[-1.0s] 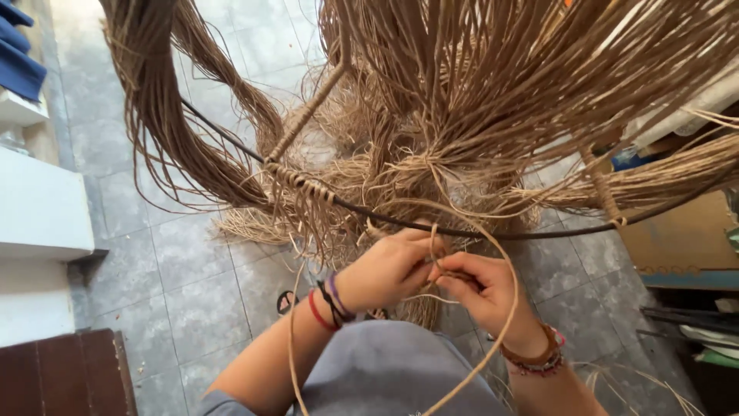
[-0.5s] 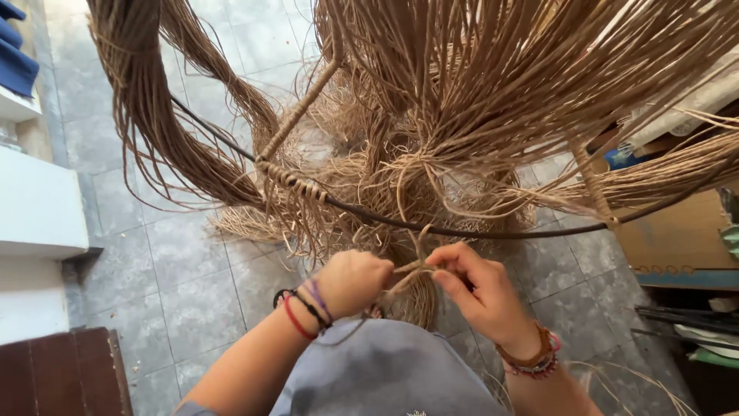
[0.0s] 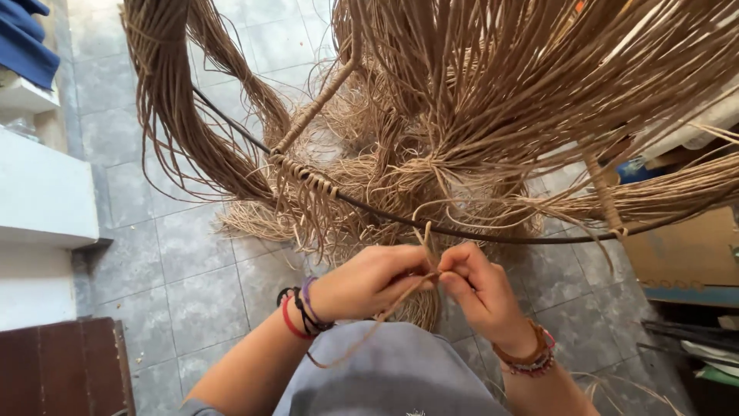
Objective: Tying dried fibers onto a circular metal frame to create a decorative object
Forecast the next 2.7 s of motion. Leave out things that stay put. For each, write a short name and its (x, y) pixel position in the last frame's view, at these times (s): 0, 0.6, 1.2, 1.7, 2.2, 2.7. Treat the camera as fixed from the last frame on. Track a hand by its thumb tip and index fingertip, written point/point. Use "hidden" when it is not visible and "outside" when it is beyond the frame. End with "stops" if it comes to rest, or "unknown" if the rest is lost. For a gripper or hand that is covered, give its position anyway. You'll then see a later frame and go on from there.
single tan fiber strand: (425, 278) (420, 274) (417, 270) (417, 269) (401, 268) (402, 248)
left hand: (431, 283)/(418, 282) (415, 301)/(398, 296) (391, 284)/(390, 279) (403, 288)/(408, 239) (328, 198)/(350, 251) (317, 157)/(332, 211)
right hand: (445, 275)/(443, 271) (436, 277)/(435, 275) (437, 275)/(435, 276) (438, 274)/(437, 273) (416, 271)/(407, 264) (421, 264)/(406, 256)

